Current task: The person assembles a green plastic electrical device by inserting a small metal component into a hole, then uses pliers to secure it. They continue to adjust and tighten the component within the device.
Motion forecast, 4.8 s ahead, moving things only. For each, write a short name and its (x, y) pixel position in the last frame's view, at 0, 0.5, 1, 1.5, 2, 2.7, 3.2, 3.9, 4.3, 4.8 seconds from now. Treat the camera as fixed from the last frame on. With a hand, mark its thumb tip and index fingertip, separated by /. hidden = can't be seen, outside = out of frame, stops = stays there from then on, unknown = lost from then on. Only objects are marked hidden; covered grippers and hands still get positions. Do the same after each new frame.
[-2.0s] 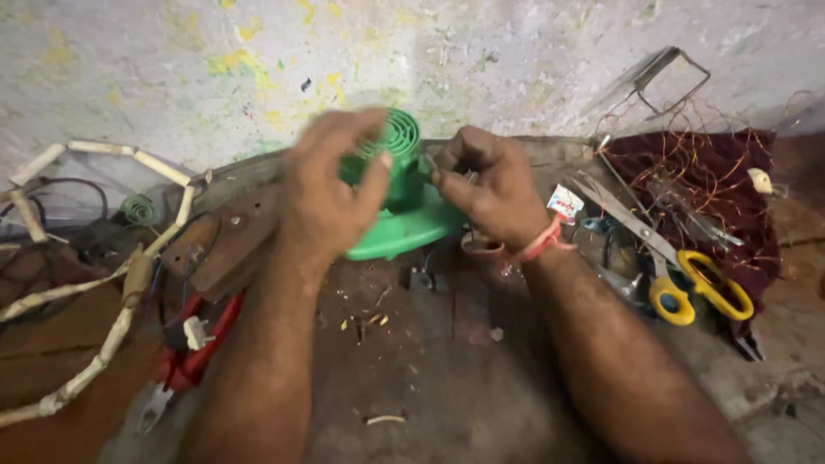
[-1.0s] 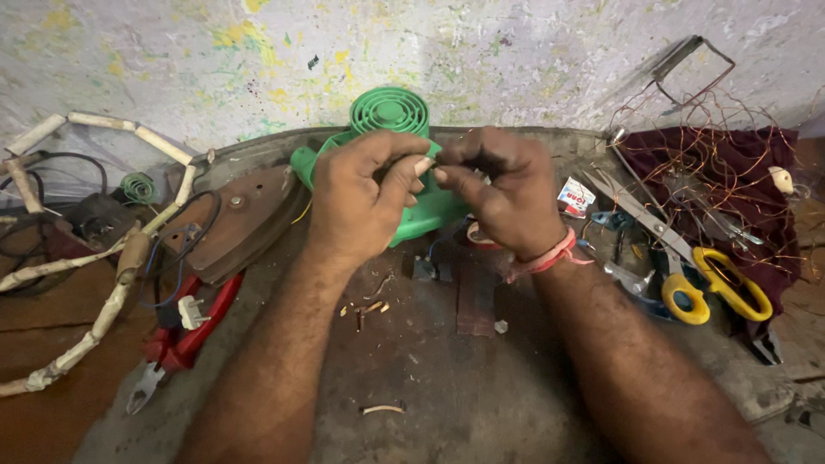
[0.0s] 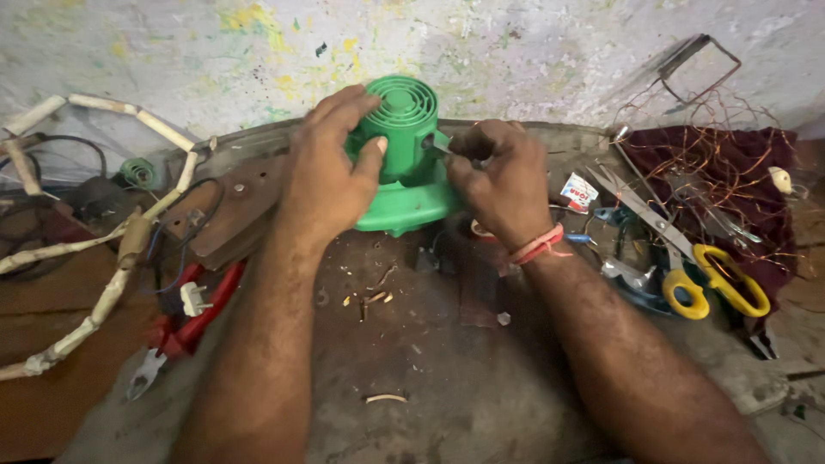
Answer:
left hand: (378, 144)/(374, 98) (377, 152)/(382, 108) (376, 154)/(383, 108) (373, 157)/(383, 109) stops
right hand: (456, 158)/(460, 151) (435, 152)/(443, 148) (429, 156)/(439, 149) (424, 155)/(447, 149) (441, 160)/(433, 147) (431, 157)/(441, 149) (429, 160)/(441, 146) (433, 153)/(442, 152) (445, 154)/(452, 153) (433, 160)/(443, 144)

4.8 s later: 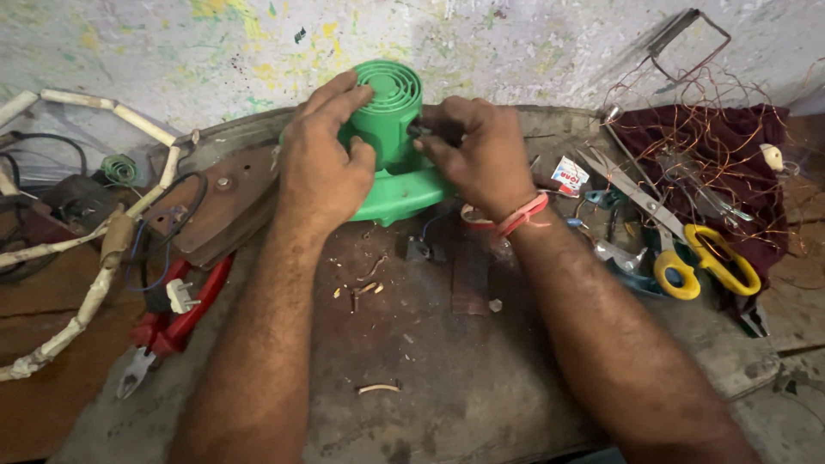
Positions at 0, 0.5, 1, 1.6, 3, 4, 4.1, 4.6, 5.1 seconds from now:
green plastic blower housing: (382, 147) (381, 146) (391, 141) (396, 156) (405, 171) (398, 157) (397, 157) (411, 175) (415, 174)
small carbon brush: (420, 128) (441, 115) (452, 102) (451, 113) (427, 132) (381, 103) (380, 103) (426, 128) (430, 138)
left hand: (354, 145)/(363, 92) (399, 241)/(386, 173) (364, 160)/(389, 134) (351, 155)/(372, 133) (423, 145)/(428, 118) (366, 117)/(370, 104) (369, 116)/(371, 104) (414, 138)/(414, 127) (421, 148)/(422, 140)
right hand: (421, 145)/(431, 128) (453, 123)/(460, 127) (461, 116)/(466, 117) (462, 121)/(465, 122) (441, 143)/(449, 136) (497, 206)/(481, 207) (489, 199)/(471, 197) (436, 162)/(438, 123) (451, 128)/(463, 144)

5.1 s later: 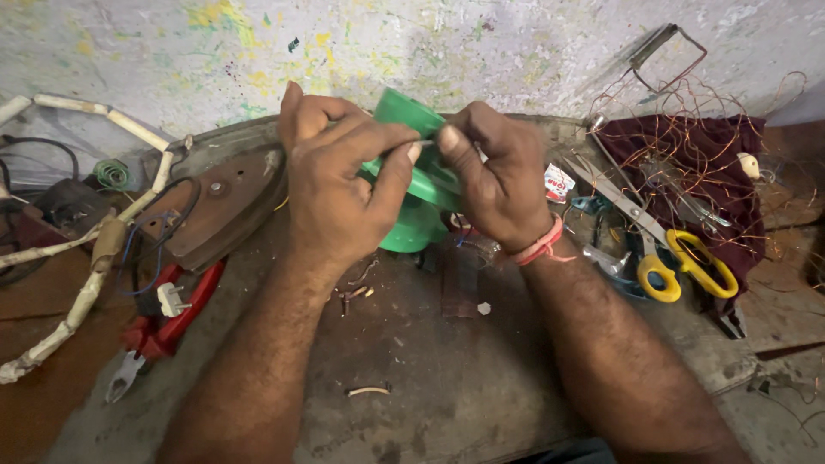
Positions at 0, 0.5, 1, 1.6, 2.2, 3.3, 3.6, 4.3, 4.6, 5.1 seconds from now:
green plastic blower housing: (407, 178) (406, 181) (403, 177) (402, 173) (384, 156) stops
small carbon brush: (421, 142) (419, 140) (421, 137) (416, 133) (431, 132) (428, 133) (425, 130) (418, 125) hidden hidden
left hand: (413, 151)/(414, 144) (409, 148)/(405, 137) (409, 145)/(407, 139) (404, 138)/(403, 128) (358, 111)/(285, 39) (390, 132)/(321, 54) (386, 130)/(317, 51) (383, 126)/(306, 42) (387, 129)/(311, 43) (394, 132)/(315, 43)
right hand: (443, 133)/(454, 148) (433, 151)/(443, 134) (446, 116)/(464, 122) (430, 140)/(434, 131) (446, 134)/(452, 133) (435, 142)/(444, 142) (429, 138)/(445, 140) (422, 133)/(441, 133) (427, 133)/(427, 129) (420, 135)/(428, 128)

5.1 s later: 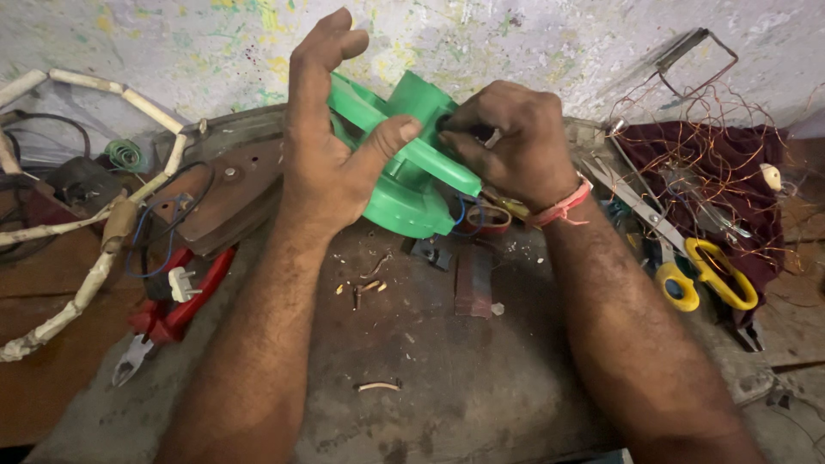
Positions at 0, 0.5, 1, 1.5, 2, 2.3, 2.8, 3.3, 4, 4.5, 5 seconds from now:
left hand: (419, 128)/(345, 34) (418, 126)/(356, 46) (419, 126)/(358, 48) (412, 127)/(358, 50) (408, 118)/(349, 36) (389, 110)/(337, 41) (417, 118)/(361, 50) (404, 111)/(378, 74) (391, 113)/(375, 81) (366, 104)/(360, 86) (381, 102)/(373, 86)
right hand: (442, 132)/(451, 126) (447, 143)/(456, 119) (453, 131)/(461, 131) (447, 138)/(456, 126) (457, 130)/(468, 112) (507, 215)/(503, 202) (495, 240)/(491, 226) (627, 115)/(623, 94) (552, 71)/(557, 74) (725, 52)/(729, 54) (693, 58)/(720, 46)

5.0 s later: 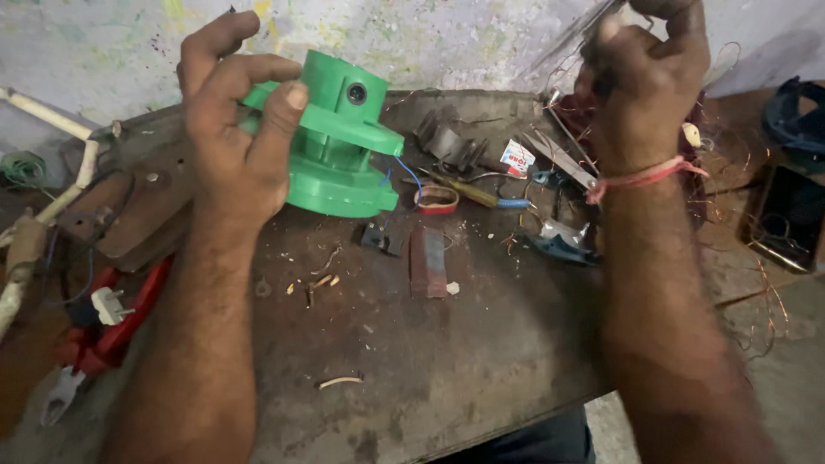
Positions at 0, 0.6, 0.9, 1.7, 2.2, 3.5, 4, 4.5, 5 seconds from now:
blue plastic handle shell: (565, 240) (557, 228) (608, 190) (576, 208) (576, 208) (576, 208) (576, 208) (576, 208) (646, 193)
black switch with blue wire: (380, 240) (380, 240) (380, 240) (380, 240) (380, 240) (483, 142) (451, 197) (419, 251) (419, 251)
yellow screwdriver: (469, 191) (469, 191) (469, 191) (469, 191) (469, 191) (469, 191) (464, 188) (460, 187) (523, 138)
right hand: (610, 27)/(633, 14) (555, 268)/(567, 236) (626, 173)/(631, 168) (458, 290)/(467, 220) (475, 211)/(478, 207) (500, 156)/(510, 142) (436, 203)/(456, 192) (488, 215)/(485, 194) (538, 161)/(551, 163)

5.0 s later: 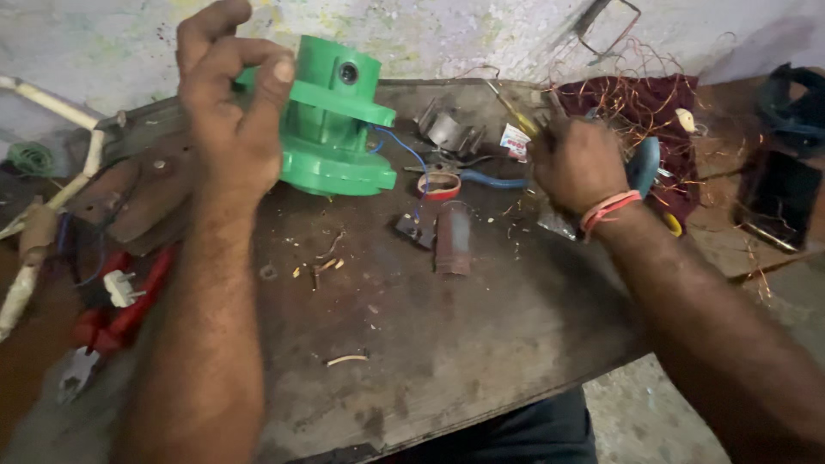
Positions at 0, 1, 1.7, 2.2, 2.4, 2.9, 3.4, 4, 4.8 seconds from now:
small metal spring: hidden hidden hidden hidden hidden (440, 31) (409, 76) (395, 98) (392, 91)
blue plastic handle shell: (642, 168) (565, 183) stops
short white wire piece: (347, 358) (347, 358) (391, 275) (390, 272) stops
left hand: (293, 59)/(288, 58) (292, 59)/(286, 58) (306, 81)/(300, 61) (314, 82)/(299, 64) (303, 86)/(293, 65) (330, 99)/(311, 74) (331, 93)/(319, 69) (337, 94)/(321, 68) (350, 100)/(334, 68)
right hand: (536, 142)/(549, 144) (497, 207)/(492, 184) (414, 286)/(408, 266) (345, 304)/(329, 283) (391, 277)/(383, 256) (450, 30)/(464, 5) (410, 81)/(421, 70) (400, 104)/(414, 97) (402, 103)/(416, 97)

